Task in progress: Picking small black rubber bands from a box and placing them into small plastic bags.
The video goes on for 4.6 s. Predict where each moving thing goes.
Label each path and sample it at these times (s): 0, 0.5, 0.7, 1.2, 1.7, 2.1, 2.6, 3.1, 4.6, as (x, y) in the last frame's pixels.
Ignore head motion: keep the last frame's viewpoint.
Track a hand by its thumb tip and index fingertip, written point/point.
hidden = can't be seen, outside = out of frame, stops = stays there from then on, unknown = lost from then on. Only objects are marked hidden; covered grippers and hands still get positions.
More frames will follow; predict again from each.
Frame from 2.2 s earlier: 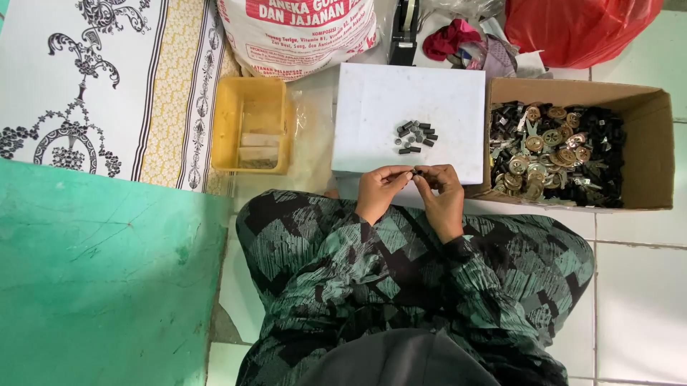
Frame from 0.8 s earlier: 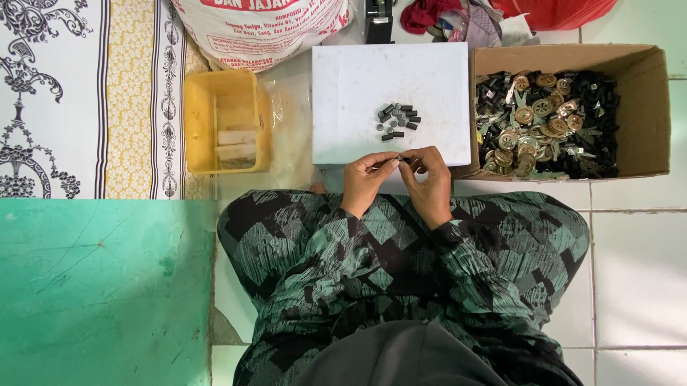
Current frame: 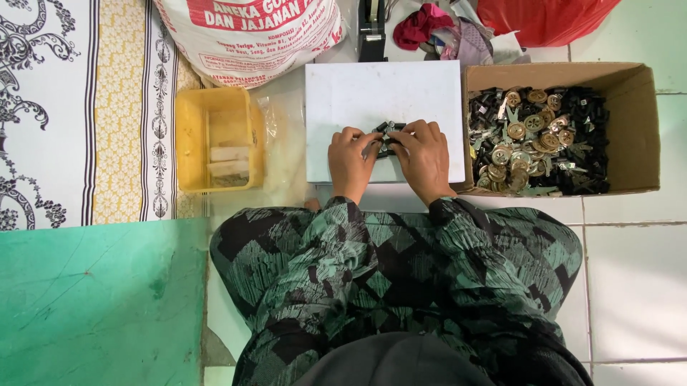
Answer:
small clear plastic bag: (284, 142) (284, 142) (284, 142) (284, 142) (284, 142) (284, 142) (284, 142) (284, 142) (265, 118)
small black rubber band: hidden (401, 127) (402, 127) (402, 127) (391, 110) (398, 102) (394, 118) (400, 114) hidden
left hand: (377, 141)/(378, 138) (370, 136)/(379, 126) (387, 154)/(382, 144) (384, 144)/(381, 136) (296, 141)/(292, 129) (304, 145)/(302, 133) (387, 147)/(390, 127) (377, 147)/(380, 127) (286, 144)/(283, 135)
right hand: (396, 144)/(393, 135) (403, 137)/(397, 123) (409, 142)/(407, 135) (406, 137)/(405, 135) (396, 121)/(393, 117) (403, 107)/(392, 99) (409, 118)/(392, 111) (413, 116)/(394, 107) (273, 93)/(273, 86)

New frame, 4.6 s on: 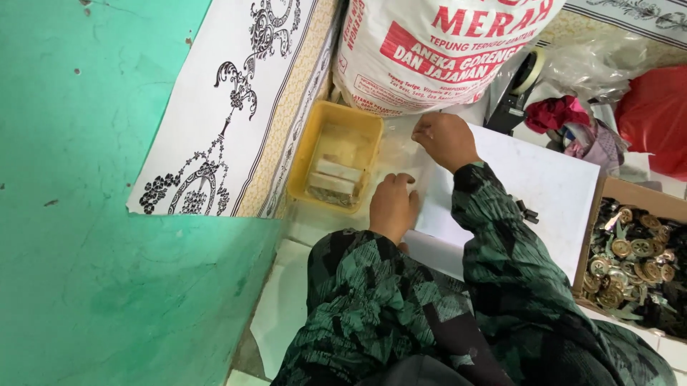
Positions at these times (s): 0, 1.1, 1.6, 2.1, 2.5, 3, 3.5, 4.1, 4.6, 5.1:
small clear plastic bag: (401, 159) (529, 258) (449, 222) (500, 225) (499, 218) (507, 257) (532, 252) (533, 258) (516, 249) (536, 253)
left hand: (413, 190)/(409, 180) (434, 228)/(434, 226) (430, 220)/(427, 223) (458, 230)/(457, 232) (439, 218)/(438, 226) (459, 240)/(455, 208) (468, 227)/(455, 239) (464, 217)/(454, 227) (488, 243)/(480, 233) (488, 229)/(490, 225)
right hand: (416, 137)/(417, 130) (610, 241)/(611, 234) (426, 252)/(449, 230) (486, 222)/(480, 228) (463, 241)/(468, 229) (482, 245)/(487, 233) (581, 221)/(581, 215) (557, 242)/(548, 246) (511, 249)/(495, 220) (548, 231)/(532, 230)

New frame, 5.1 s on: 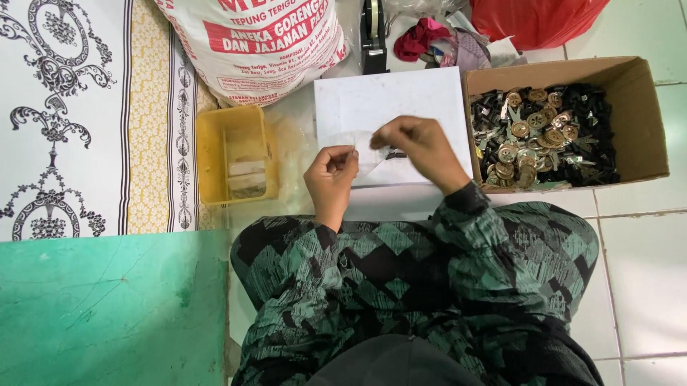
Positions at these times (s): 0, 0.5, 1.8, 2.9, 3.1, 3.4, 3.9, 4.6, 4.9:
small clear plastic bag: (363, 152) (378, 148) (371, 155) (371, 151) (371, 150) (370, 151) (374, 148) (367, 124) (368, 124)
small black rubber band: hidden hidden (433, 150) (433, 150) (438, 145) (408, 141) hidden hidden hidden
small black rubber band: hidden (404, 127) (404, 127) (404, 127) (404, 127) (404, 127) (401, 124) (357, 122) (367, 125)
left hand: (353, 155)/(352, 151) (374, 142)/(370, 139) (362, 151)/(359, 148) (359, 150)/(356, 147) (361, 149)/(358, 146) (360, 149)/(356, 146) (365, 146)/(363, 143) (349, 116)/(348, 114) (356, 116)/(355, 114)
right hand: (378, 131)/(373, 137) (419, 142)/(415, 131) (395, 226)/(387, 226) (417, 198)/(412, 193) (432, 144)/(429, 138) (414, 138)/(409, 135) (409, 124)/(409, 118) (404, 110)/(397, 104) (405, 134)/(394, 133)

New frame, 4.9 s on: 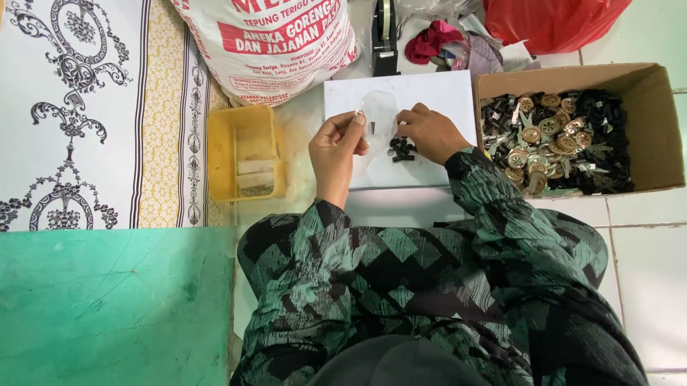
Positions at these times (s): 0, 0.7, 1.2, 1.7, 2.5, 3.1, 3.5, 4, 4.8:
small clear plastic bag: (374, 127) (366, 120) (378, 120) (367, 143) (367, 130) (372, 128) (375, 130) (386, 130) (375, 142)
small black rubber band: hidden (417, 124) (413, 73) hidden hidden hidden hidden hidden hidden
small black rubber band: hidden hidden hidden hidden hidden hidden hidden (421, 147) (389, 114)
left hand: (362, 119)/(361, 117) (348, 112)/(348, 109) (363, 109)/(364, 107) (358, 108)/(360, 106) (352, 110)/(351, 106) (356, 111)/(355, 109) (360, 112)/(359, 109) (370, 114)/(369, 110) (371, 113)/(372, 110)
right hand: (412, 137)/(400, 136) (415, 129)/(410, 119) (411, 83)/(414, 62) (370, 117)/(369, 113) (406, 142)/(401, 134) (401, 141)/(401, 137) (409, 139)/(413, 134) (414, 150)/(414, 143) (385, 119)/(387, 105)

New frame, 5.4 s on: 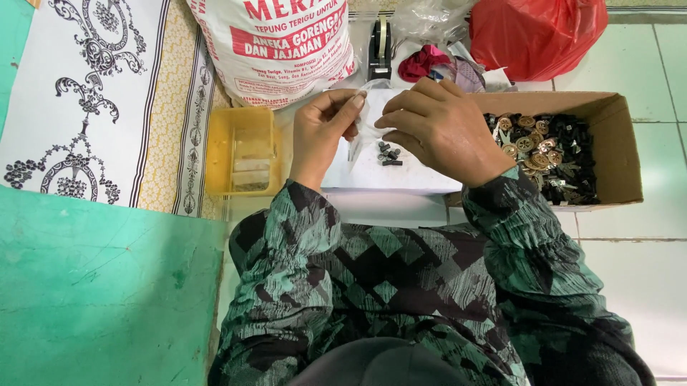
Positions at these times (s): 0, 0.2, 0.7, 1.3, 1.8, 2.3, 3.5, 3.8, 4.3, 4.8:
small black rubber band: (427, 161) (427, 161) (427, 161) (427, 161) (427, 161) (411, 140) hidden hidden hidden hidden
left hand: (361, 100)/(361, 99) (353, 104)/(355, 101) (359, 101)/(356, 89) (367, 125)/(367, 124) (366, 119)/(373, 120) (370, 126)/(377, 127) (363, 129)/(375, 127) (359, 106)/(370, 104) (362, 113)/(367, 114) (358, 113)/(363, 115)
right hand: (380, 135)/(388, 124) (382, 129)/(381, 123) (383, 123)/(387, 121) (383, 121)/(391, 117) (420, 115)/(417, 105) (414, 144)/(410, 136) (391, 103)/(392, 104) (415, 116)/(412, 111) (397, 154)/(397, 145) (405, 153)/(404, 146)

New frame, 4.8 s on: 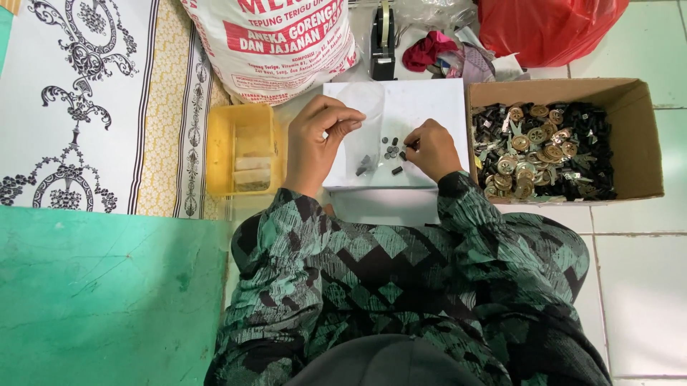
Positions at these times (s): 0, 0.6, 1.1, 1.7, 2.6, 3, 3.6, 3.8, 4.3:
small clear plastic bag: (366, 134) (371, 147) (361, 146) (402, 134) (401, 136) (359, 136) (346, 137) (353, 144) (358, 145)
small black rubber band: (412, 145) (379, 102) hidden hidden hidden hidden hidden hidden hidden
left hand: (358, 112)/(364, 115) (368, 126)/(374, 126) (366, 132)/(367, 134) (361, 170)/(369, 170) (350, 159)/(353, 164) (326, 151)/(316, 143) (339, 125)/(322, 109) (345, 130)/(332, 109) (343, 130)/(340, 109)
right hand: (410, 148)/(409, 141) (378, 107)/(371, 97) (363, 158)/(371, 100) (442, 93)/(446, 101) (437, 105)/(439, 100) (364, 124)/(363, 116) (353, 138)/(358, 127) (358, 126)/(362, 126) (392, 95)/(383, 100)

